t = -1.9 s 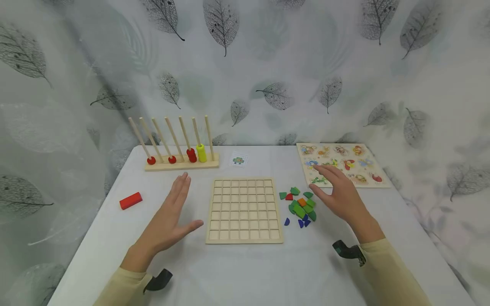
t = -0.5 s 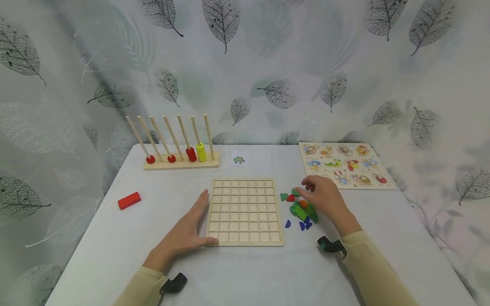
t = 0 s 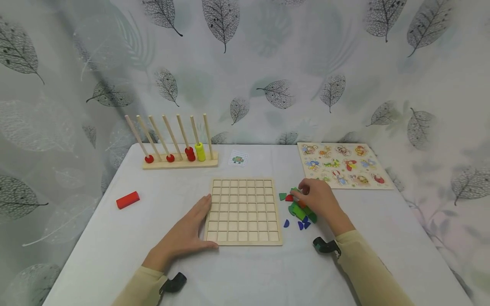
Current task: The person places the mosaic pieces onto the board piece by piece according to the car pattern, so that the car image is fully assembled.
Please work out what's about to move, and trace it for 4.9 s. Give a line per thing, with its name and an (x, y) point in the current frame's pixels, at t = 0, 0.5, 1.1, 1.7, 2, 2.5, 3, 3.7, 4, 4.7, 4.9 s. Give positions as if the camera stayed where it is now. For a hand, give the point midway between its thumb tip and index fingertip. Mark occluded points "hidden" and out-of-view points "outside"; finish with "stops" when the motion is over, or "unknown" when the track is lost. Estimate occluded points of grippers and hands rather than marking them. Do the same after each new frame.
dark green quarter-circle piece: (294, 190) (293, 190) (294, 191) (294, 190) (295, 188) (293, 187) (286, 183) (274, 185) (267, 186) (246, 194) (242, 194)
right hand: (298, 193) (297, 194) (298, 193) (297, 192) (298, 189) (296, 189) (289, 185) (276, 187) (270, 188) (249, 194) (244, 195)

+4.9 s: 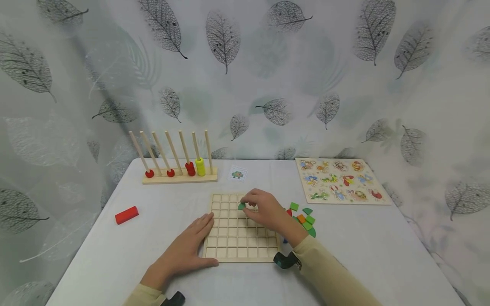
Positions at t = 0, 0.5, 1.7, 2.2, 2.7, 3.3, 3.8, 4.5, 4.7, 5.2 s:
dark green quarter-circle piece: (242, 207) (235, 208) (233, 214) stops
right hand: (244, 207) (237, 208) (235, 213) (235, 213) (236, 212) (245, 208) (260, 203) (282, 195) (285, 193) (293, 194)

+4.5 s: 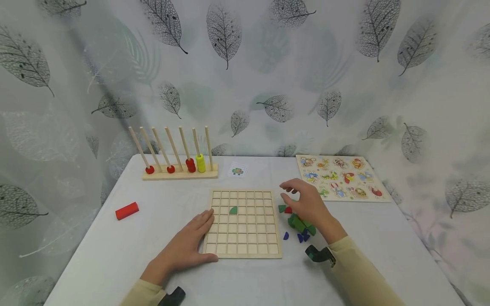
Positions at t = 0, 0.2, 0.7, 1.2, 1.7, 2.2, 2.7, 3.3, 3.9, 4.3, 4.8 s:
light green square piece: (294, 203) (294, 203) (294, 203) (294, 203) (294, 203) (293, 202) (294, 202) (293, 202) (296, 199) (293, 198) (288, 195)
right hand: (283, 192) (286, 190) (294, 192) (300, 194) (299, 199) (296, 203) (295, 204) (296, 203) (297, 201) (295, 198) (290, 197)

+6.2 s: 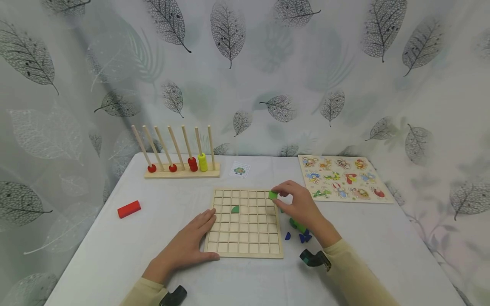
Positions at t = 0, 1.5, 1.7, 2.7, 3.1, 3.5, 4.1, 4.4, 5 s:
light green square piece: (273, 196) (250, 204) (247, 204) (244, 208) stops
right hand: (274, 197) (250, 206) (248, 206) (244, 209) (244, 209) (245, 209) (247, 210) (247, 210) (255, 204)

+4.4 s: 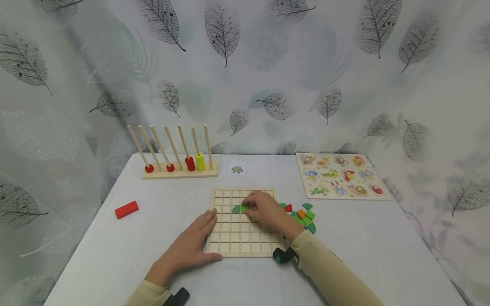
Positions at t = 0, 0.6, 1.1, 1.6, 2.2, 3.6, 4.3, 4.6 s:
right hand: (245, 209) (252, 203) (264, 198) (282, 194) (300, 193) (310, 208) stops

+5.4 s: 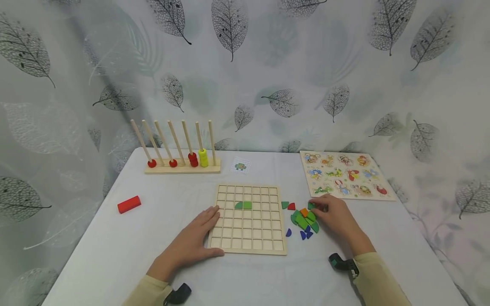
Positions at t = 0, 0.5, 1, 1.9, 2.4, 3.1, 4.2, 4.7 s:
dark green quarter-circle piece: (311, 206) (311, 205) (310, 203) (300, 198) (291, 198) (282, 195) (263, 197) (256, 204)
right hand: (313, 208) (313, 207) (313, 205) (303, 201) (294, 200) (284, 197) (266, 198) (258, 205)

